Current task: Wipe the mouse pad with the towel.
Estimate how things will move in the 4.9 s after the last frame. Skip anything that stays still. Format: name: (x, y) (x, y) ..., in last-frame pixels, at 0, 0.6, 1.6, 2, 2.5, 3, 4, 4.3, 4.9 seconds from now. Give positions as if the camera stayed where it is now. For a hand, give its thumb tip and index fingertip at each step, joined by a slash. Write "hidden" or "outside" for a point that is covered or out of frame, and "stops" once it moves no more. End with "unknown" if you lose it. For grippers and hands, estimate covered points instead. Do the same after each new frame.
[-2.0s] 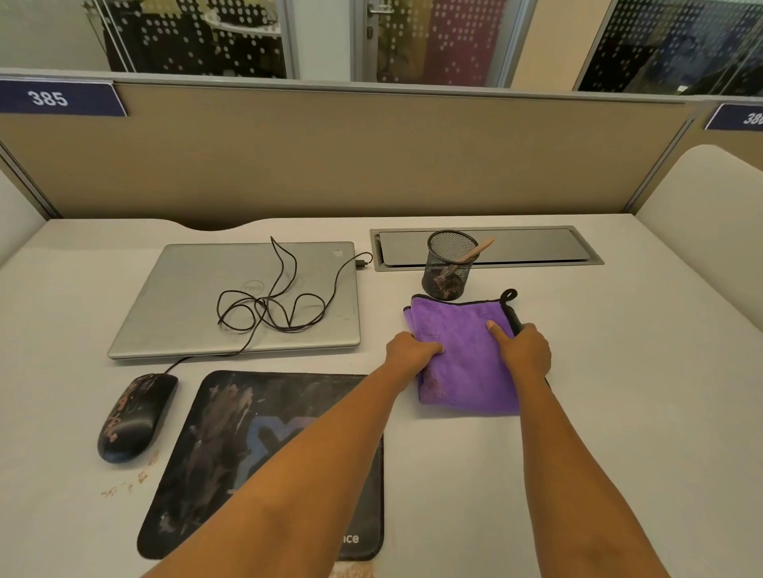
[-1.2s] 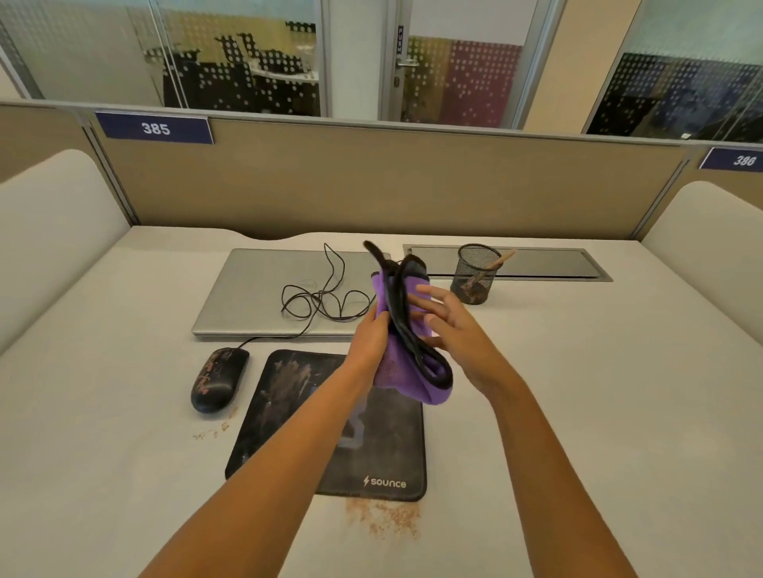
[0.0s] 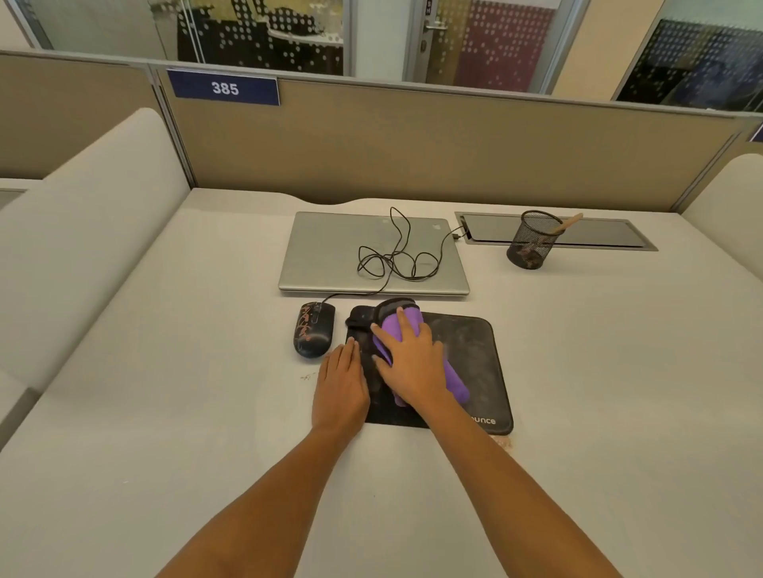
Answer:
purple towel with black trim: (415, 354) (406, 370) (397, 334) (407, 369) (401, 350) (398, 337) (435, 385) (431, 373) (420, 397)
right hand: (375, 353)/(378, 319) (376, 357)/(363, 329) (371, 326)/(364, 307) (378, 364)/(367, 338) (370, 345)/(365, 325) (372, 328)/(367, 307) (397, 385)/(375, 377) (393, 367)/(380, 344) (388, 392)/(385, 369)

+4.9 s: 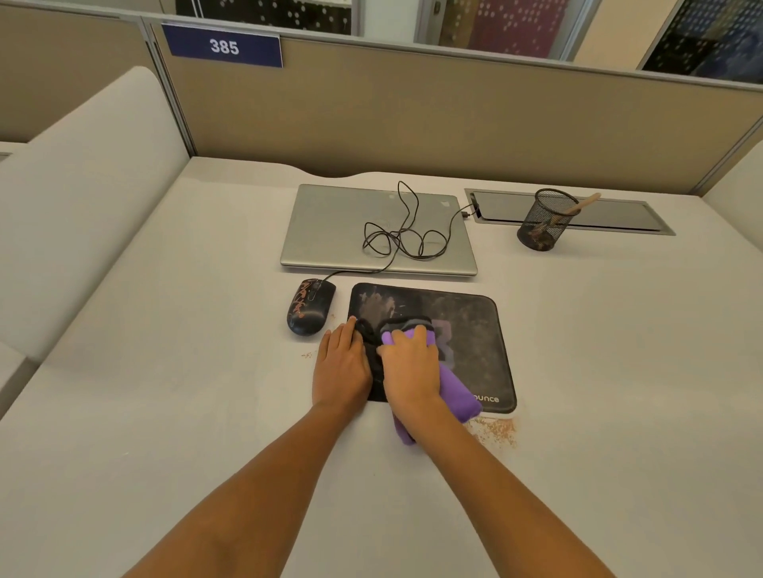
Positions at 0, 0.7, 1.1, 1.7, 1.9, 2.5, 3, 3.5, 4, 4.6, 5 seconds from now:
purple towel with black trim: (423, 378) (430, 414) (424, 388) (432, 337) (430, 381) (420, 344) (402, 314) (441, 330) (428, 315) (421, 318) (419, 338)
right hand: (391, 371)/(389, 349) (389, 399)/(384, 377) (386, 369)/(387, 343) (396, 323)/(393, 302) (390, 367)/(381, 342) (383, 332)/(365, 314) (371, 300)/(358, 277) (409, 317)/(400, 286) (398, 303)/(394, 277) (390, 303)/(382, 286) (377, 332)/(371, 305)

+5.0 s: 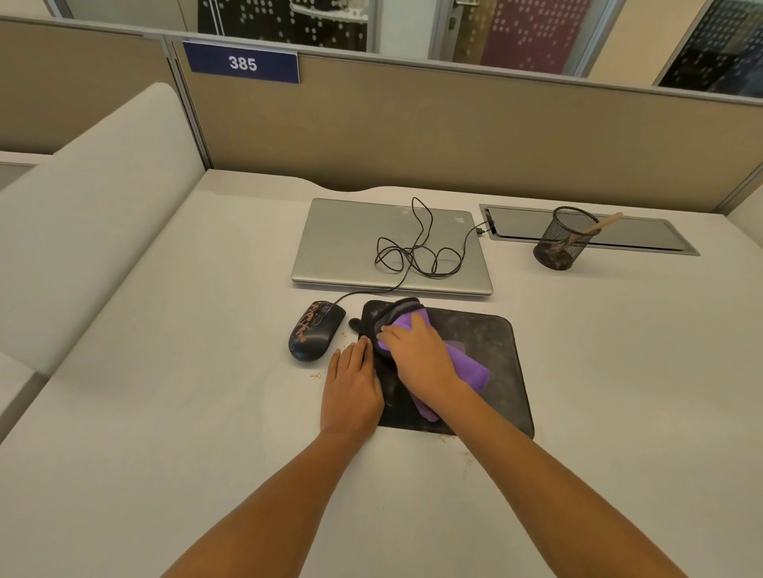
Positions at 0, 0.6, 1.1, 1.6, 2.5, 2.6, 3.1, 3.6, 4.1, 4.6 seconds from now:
purple towel with black trim: (432, 360) (431, 365) (432, 362) (460, 347) (456, 367) (476, 355) (455, 381) (452, 385) (433, 409) (441, 434)
right hand: (389, 352)/(383, 325) (389, 357)/(396, 316) (400, 354)/(390, 319) (429, 336)/(432, 309) (429, 353)/(425, 321) (449, 340)/(451, 310) (416, 370)/(407, 338) (414, 376)/(409, 347) (403, 397)/(399, 366) (410, 415)/(406, 382)

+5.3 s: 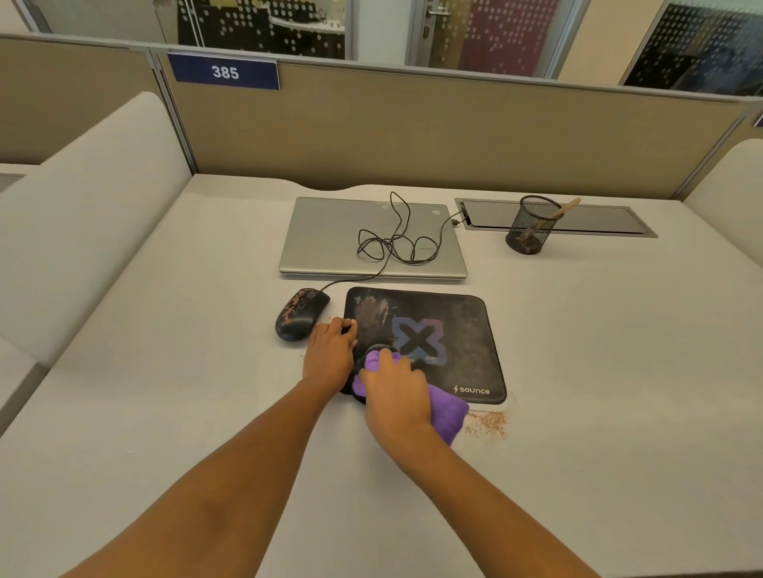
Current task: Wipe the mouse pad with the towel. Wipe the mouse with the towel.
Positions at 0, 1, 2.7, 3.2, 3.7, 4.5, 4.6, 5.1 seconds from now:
purple towel with black trim: (410, 399) (430, 323) hidden (380, 323) (366, 331) (338, 314) (341, 308) (344, 300)
left hand: (350, 336)/(351, 315) (355, 338)/(352, 316) (320, 333)/(273, 305) (314, 329)/(272, 303) (314, 331)/(271, 302) (318, 325)/(269, 300) stops
right hand: (378, 391)/(375, 362) (408, 310)/(409, 288) unknown

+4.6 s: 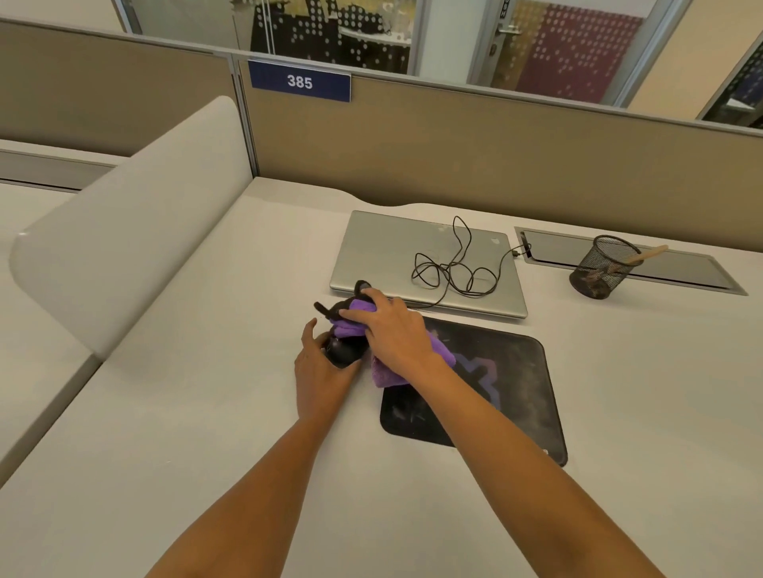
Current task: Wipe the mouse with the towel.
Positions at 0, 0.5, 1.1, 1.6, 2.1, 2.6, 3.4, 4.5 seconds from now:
purple towel with black trim: (391, 337) (394, 329) (396, 346) (402, 348) (405, 344) (397, 358) (396, 334) (392, 341)
right hand: (366, 322)/(342, 305) (368, 322)/(344, 304) (374, 351)/(341, 328) (379, 349)/(343, 329) (407, 316)/(410, 317) (354, 339)/(376, 292) (371, 312)/(347, 299) (368, 333)/(336, 308)

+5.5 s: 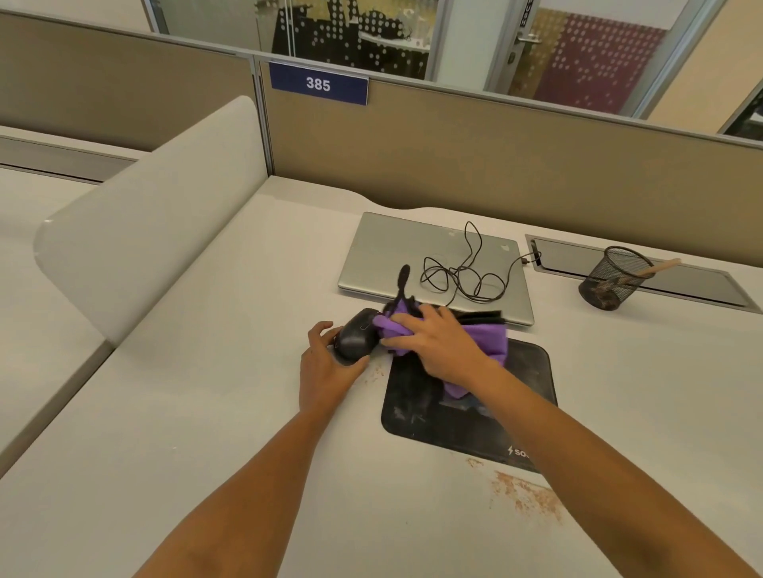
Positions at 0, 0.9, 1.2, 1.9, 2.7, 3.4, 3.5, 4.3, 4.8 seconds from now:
purple towel with black trim: (451, 342) (391, 358) (386, 363) (433, 309) (388, 335) (378, 330) (389, 331) (410, 357) (399, 334)
black wired mouse: (358, 336) (341, 346) (347, 343) (361, 335) (353, 339) (343, 344) (350, 341) (355, 336) (357, 335)
left hand: (373, 357)/(333, 322) (363, 360)/(337, 326) (352, 359)/(334, 327) (373, 356)/(335, 324) (372, 354)/(327, 325) (365, 354)/(325, 324) (370, 355)/(328, 324) stops
right hand: (416, 340)/(382, 328) (394, 309)/(385, 296) (348, 341)/(375, 304) (426, 292)/(417, 268) (369, 325)/(349, 309) (358, 349)/(333, 343) (371, 333)/(345, 328) (387, 342)/(360, 318) (380, 321)/(358, 305)

